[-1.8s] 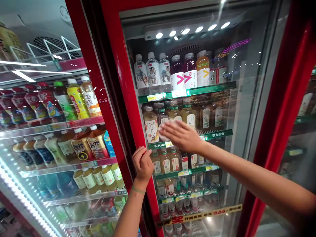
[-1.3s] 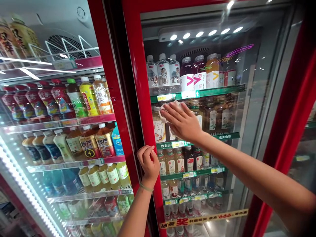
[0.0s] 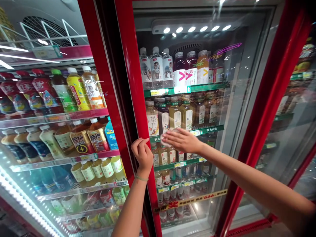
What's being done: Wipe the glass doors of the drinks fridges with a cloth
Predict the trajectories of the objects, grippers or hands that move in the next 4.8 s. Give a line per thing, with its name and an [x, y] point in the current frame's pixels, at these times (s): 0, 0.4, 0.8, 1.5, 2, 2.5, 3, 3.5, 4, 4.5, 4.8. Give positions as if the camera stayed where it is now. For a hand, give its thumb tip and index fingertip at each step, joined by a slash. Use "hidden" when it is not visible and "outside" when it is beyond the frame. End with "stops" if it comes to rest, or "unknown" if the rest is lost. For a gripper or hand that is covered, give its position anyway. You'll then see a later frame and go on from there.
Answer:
white wiping cloth: [167, 138] [174, 137] [187, 139] [195, 126] [222, 116] [245, 100] [222, 113] [214, 118] [213, 120] [229, 120] [211, 122]
left hand: [143, 144]/[148, 140] [143, 144]/[148, 139] [151, 144]/[158, 139] [161, 147]/[168, 140] [192, 142]/[198, 135] [194, 139]/[200, 132] [193, 140]/[199, 133] [191, 143]/[198, 136] [188, 146]/[195, 140] stops
right hand: [168, 144]/[159, 141] [176, 140]/[169, 135] [188, 145]/[181, 142] [197, 133]/[196, 124] [216, 123]/[217, 113] [234, 113]/[245, 99] [221, 122]/[230, 109] [213, 126]/[219, 114] [213, 127]/[218, 115] [223, 128]/[230, 115] [215, 129]/[219, 118]

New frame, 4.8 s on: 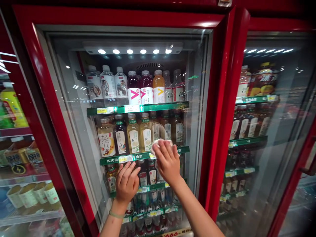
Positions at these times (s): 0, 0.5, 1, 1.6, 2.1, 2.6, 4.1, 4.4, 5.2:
white wiping cloth: [159, 145] [163, 149] [152, 150] [138, 143] [109, 146] [118, 123] [127, 160] [156, 163] [178, 169]
left hand: [134, 173]/[140, 168] [134, 172]/[140, 168] [127, 172]/[127, 166] [84, 171]/[81, 161] [89, 170]/[86, 161] [88, 174]/[92, 167] [109, 175]/[111, 170] [127, 177]/[129, 169] [136, 180]/[132, 170]
right hand: [166, 154]/[163, 143] [164, 157]/[166, 145] [150, 157]/[150, 146] [134, 152]/[134, 140] [121, 150]/[108, 140] [119, 138]/[104, 125] [137, 163]/[128, 153] [159, 170]/[156, 159] [174, 174]/[181, 164]

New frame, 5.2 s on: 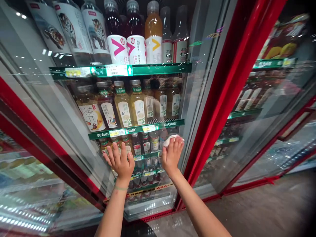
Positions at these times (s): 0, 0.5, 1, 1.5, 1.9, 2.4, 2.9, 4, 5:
white wiping cloth: [171, 141] [162, 139] [151, 142] [153, 131] [137, 139] [144, 137] [134, 144] [96, 138] [102, 162]
left hand: [129, 152]/[124, 144] [128, 153]/[123, 144] [127, 154]/[124, 145] [123, 157]/[125, 146] [113, 158]/[115, 148] [111, 159]/[111, 149] [108, 160]/[105, 152] [78, 170]/[77, 159] [68, 177]/[71, 168]
right hand: [167, 145]/[175, 136] [158, 146]/[164, 136] [151, 148]/[151, 138] [149, 143]/[152, 132] [135, 150]/[134, 139] [139, 149]/[138, 139] [130, 151]/[126, 142] [100, 152]/[85, 143] [107, 165]/[93, 160]

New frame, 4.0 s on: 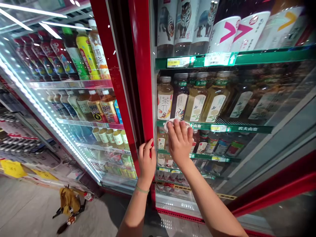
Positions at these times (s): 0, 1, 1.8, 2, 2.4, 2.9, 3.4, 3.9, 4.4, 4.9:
white wiping cloth: [175, 126] [170, 149] [193, 150] [250, 139] [249, 143] [279, 135] [281, 138] [243, 147] [238, 153] [249, 153]
left hand: [152, 149]/[152, 140] [147, 152]/[149, 146] [174, 159]/[174, 150] [178, 159]/[177, 150] [195, 157]/[193, 148] [207, 153]/[207, 151] [207, 152]/[205, 152] [206, 151]/[204, 151] [207, 151]/[205, 150] [219, 154]/[217, 144]
right hand: [172, 139]/[170, 128] [171, 153]/[166, 144] [195, 155]/[192, 146] [230, 148]/[251, 137] [231, 151]/[247, 140] [252, 147]/[278, 135] [259, 149]/[287, 140] [238, 156]/[249, 147] [236, 159]/[242, 150] [243, 160]/[245, 152]

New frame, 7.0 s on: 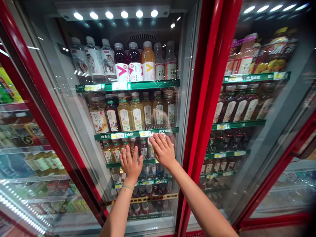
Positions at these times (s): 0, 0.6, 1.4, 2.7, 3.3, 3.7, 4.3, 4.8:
white wiping cloth: [155, 140] [173, 146] [176, 140] [129, 144] [111, 155] [96, 160] [109, 150] [104, 162]
left hand: [140, 155]/[136, 148] [140, 155]/[136, 148] [140, 155]/[136, 148] [100, 159]/[100, 152] [83, 164]/[86, 156] [79, 164]/[79, 155] [83, 164]/[83, 158] [82, 165]/[84, 162]
right hand: [159, 145]/[156, 135] [168, 156]/[169, 148] [170, 149]/[173, 139] [130, 154]/[128, 143] [111, 162]/[102, 153] [99, 165]/[88, 157] [107, 160]/[101, 151] [104, 170]/[98, 161]

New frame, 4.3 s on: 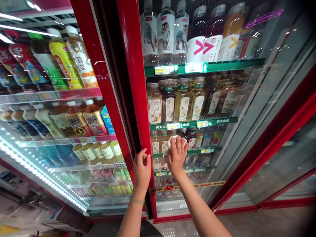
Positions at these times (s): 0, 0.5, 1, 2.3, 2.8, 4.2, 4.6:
white wiping cloth: [175, 142] [163, 153] [164, 159] [223, 154] [222, 152] [166, 162] [165, 155]
left hand: [148, 156]/[146, 150] [147, 156]/[148, 153] [151, 158]/[153, 155] [177, 160]/[174, 158] [178, 159]/[173, 159] [155, 159]/[156, 157] [155, 159]/[156, 157]
right hand: [169, 151]/[171, 142] [163, 160]/[159, 152] [169, 164]/[165, 157] [214, 160]/[224, 151] [217, 159]/[224, 150] [169, 168]/[161, 163] [167, 163]/[159, 157]

